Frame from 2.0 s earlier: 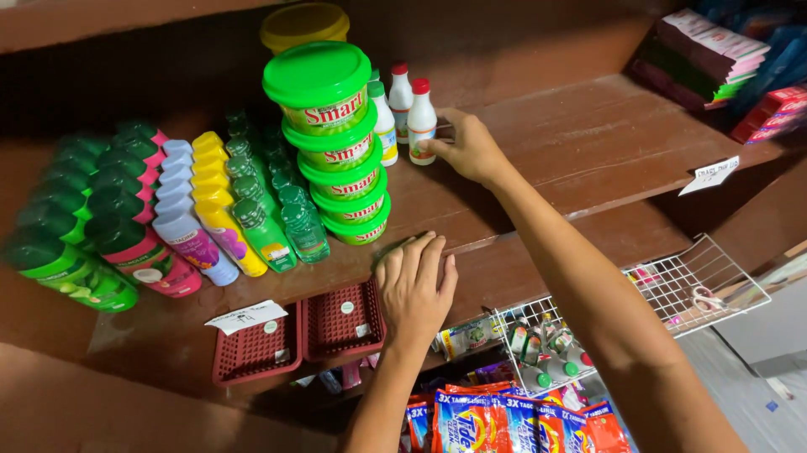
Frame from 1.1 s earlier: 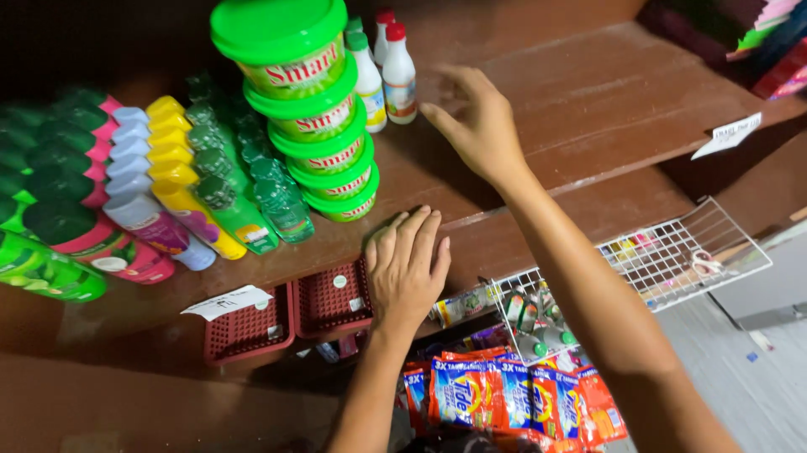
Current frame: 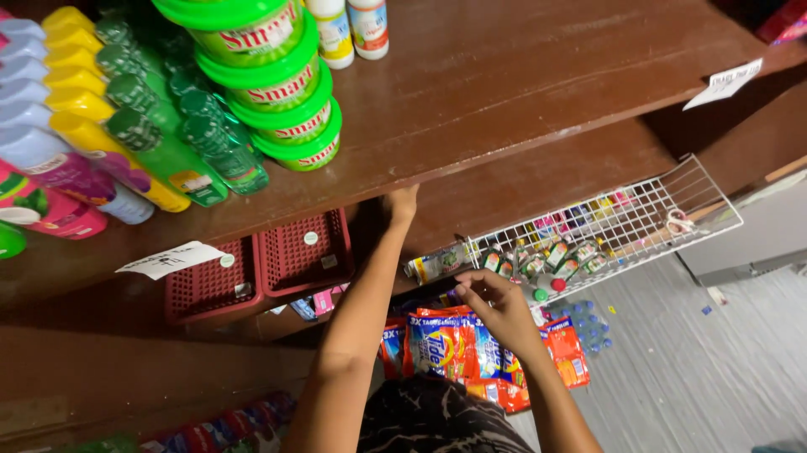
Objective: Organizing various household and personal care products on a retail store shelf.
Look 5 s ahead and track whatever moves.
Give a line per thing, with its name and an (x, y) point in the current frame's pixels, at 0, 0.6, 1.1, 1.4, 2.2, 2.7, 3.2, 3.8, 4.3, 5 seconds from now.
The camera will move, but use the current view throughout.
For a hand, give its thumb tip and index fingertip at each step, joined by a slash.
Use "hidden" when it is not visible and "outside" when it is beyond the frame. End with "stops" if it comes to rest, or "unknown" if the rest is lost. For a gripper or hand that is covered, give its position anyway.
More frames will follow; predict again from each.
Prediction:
white bottle with red cap: hidden (423, 288) (383, 48) (376, 39) (401, 63) stops
white bottle with green cap: (510, 309) (510, 309) (510, 309) (510, 309) (510, 309) (510, 309) (506, 295) (543, 270) (448, 122) (378, 90)
left hand: (419, 177)/(404, 168) (450, 295)/(420, 254) (424, 202)/(402, 186) (422, 202)/(405, 192) (414, 204)/(401, 190) (402, 189)/(388, 188) (405, 190)/(394, 182) (416, 212)/(393, 188) (447, 195)/(392, 137) (398, 141)/(349, 117)
right hand: (461, 291)/(459, 282) (449, 294)/(457, 253) (404, 70)/(421, 32) (388, 63)/(410, 37) (485, 150)/(496, 135) (536, 310)/(533, 297) (509, 314)/(505, 288) (564, 245)/(561, 216) (477, 76)/(450, 33) (380, 129)/(374, 71)

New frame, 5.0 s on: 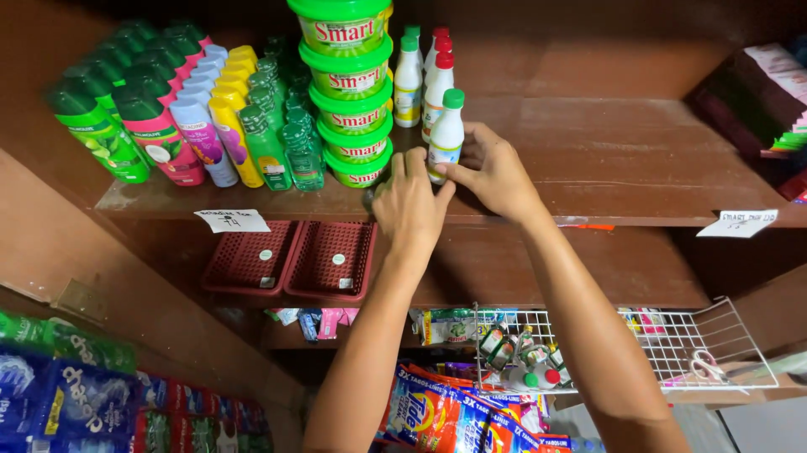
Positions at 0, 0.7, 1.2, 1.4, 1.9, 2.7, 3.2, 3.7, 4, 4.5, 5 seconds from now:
white bottle with green cap: (445, 138) (415, 107) stops
white bottle with red cap: (545, 372) (545, 372) (545, 372) (545, 372) (545, 372) (545, 372) (545, 372) (545, 372) (545, 372) (562, 361) (577, 356)
left hand: (450, 182)/(420, 153) (431, 176)/(415, 161) (425, 185)/(417, 167) (425, 185)/(418, 167) (428, 183)/(422, 168) (430, 187)/(424, 174) (432, 192)/(427, 181) (471, 290)/(469, 283) (538, 389)/(530, 353) (545, 387)/(536, 356) (572, 387)/(552, 338)
right hand: (439, 166)/(447, 128) (411, 143)/(432, 111) (426, 163)/(417, 132) (421, 161)/(417, 128) (422, 127)/(408, 54) (436, 124)/(460, 47) (447, 137)/(472, 66) (561, 339)/(557, 331) (579, 394)/(572, 366) (566, 373)/(570, 353) (612, 347)/(614, 322)

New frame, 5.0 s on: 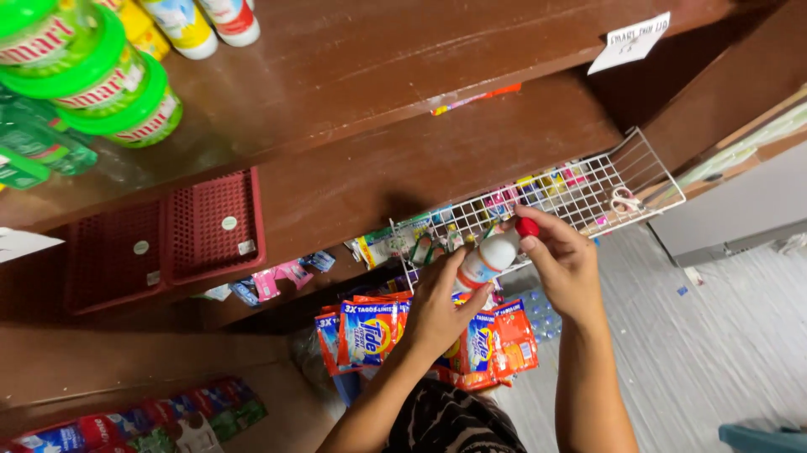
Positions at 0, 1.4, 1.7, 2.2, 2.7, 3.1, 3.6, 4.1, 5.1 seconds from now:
white bottle with red cap: (492, 257) (200, 33) (233, 28) (254, 8) (248, 8) (260, 49) stops
white bottle with green cap: (455, 283) (455, 283) (455, 283) (455, 283) (455, 283) (455, 283) (453, 277) (424, 259) (179, 16)
left hand: (492, 289)/(464, 246) (269, 161)/(245, 145) (268, 163)/(244, 147) (269, 161)/(242, 145) (269, 161)/(242, 143) (326, 224)/(307, 205) (465, 285)/(466, 264) (422, 261)/(403, 220) (190, 50)/outside
right hand: (523, 238)/(522, 209) (216, 84)/(208, 11) (241, 72)/(246, 13) (263, 55)/(268, 2) (263, 57)/outside (402, 171)/(403, 152) (493, 287)/(484, 267) (426, 291)/(427, 245) (389, 228)/(388, 203)

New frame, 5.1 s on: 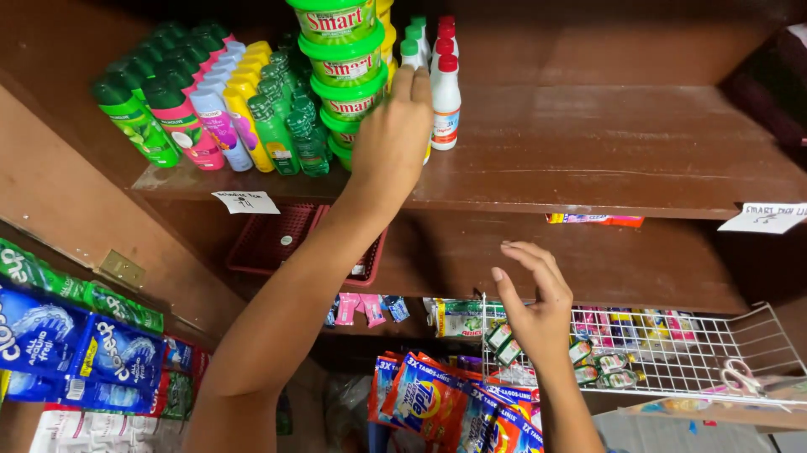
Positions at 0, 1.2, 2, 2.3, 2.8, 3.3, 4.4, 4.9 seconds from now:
white bottle with green cap: (414, 88) hidden hidden hidden (428, 126) stops
left hand: (413, 108)/(416, 77) (435, 130)/(436, 83) (442, 395)/(442, 390) (443, 396)/(448, 390) (478, 429)/(482, 413) (504, 450)/(498, 430) (491, 382)/(487, 373) (524, 361)/(530, 351)
right hand: (497, 270)/(505, 250) (546, 303)/(551, 288) (580, 420)/(573, 414) (564, 436)/(559, 428) outside outside (590, 347)/(587, 344) (606, 412)/(600, 404)

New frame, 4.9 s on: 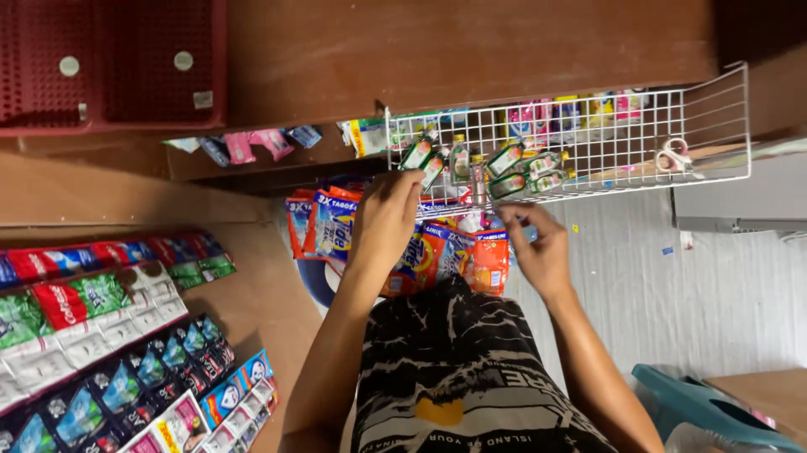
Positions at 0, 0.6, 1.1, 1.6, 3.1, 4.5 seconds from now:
small dark bottle with green label: (417, 152) (421, 140) (461, 163) (403, 146) outside hidden
left hand: (417, 186)/(422, 173) (435, 147)/(433, 129) (478, 164)/(470, 135) (401, 179)/(379, 114) outside (284, 55)/(266, 25)
right hand: (507, 218)/(502, 210) (493, 213)/(489, 205) (491, 196)/(499, 160) (423, 165)/(424, 114) outside outside

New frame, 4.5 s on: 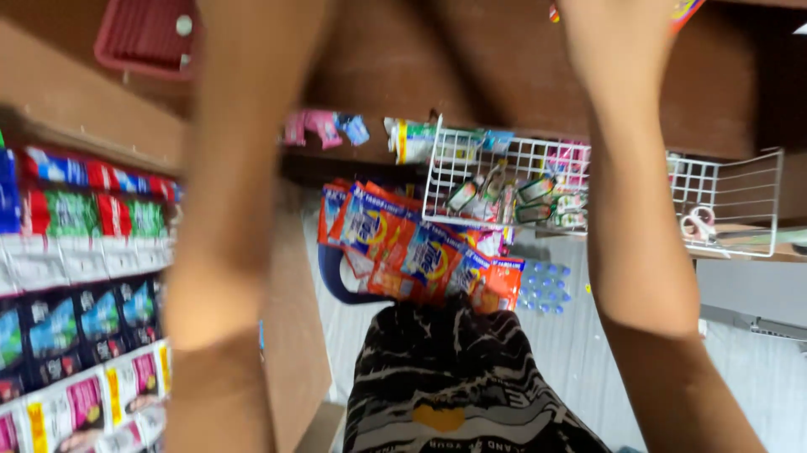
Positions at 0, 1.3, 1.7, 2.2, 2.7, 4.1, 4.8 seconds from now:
small dark bottle with green label: (463, 195) (463, 195) (461, 189) (455, 186) (454, 200) outside outside
left hand: (375, 1)/outside (468, 262)/(466, 253) (469, 202)/(463, 175) (458, 201)/(453, 175) (466, 207)/(457, 188) outside outside
right hand: outside (501, 291)/(496, 281) (500, 277)/(497, 268) (535, 275)/(531, 262) (529, 272)/(524, 258) outside outside

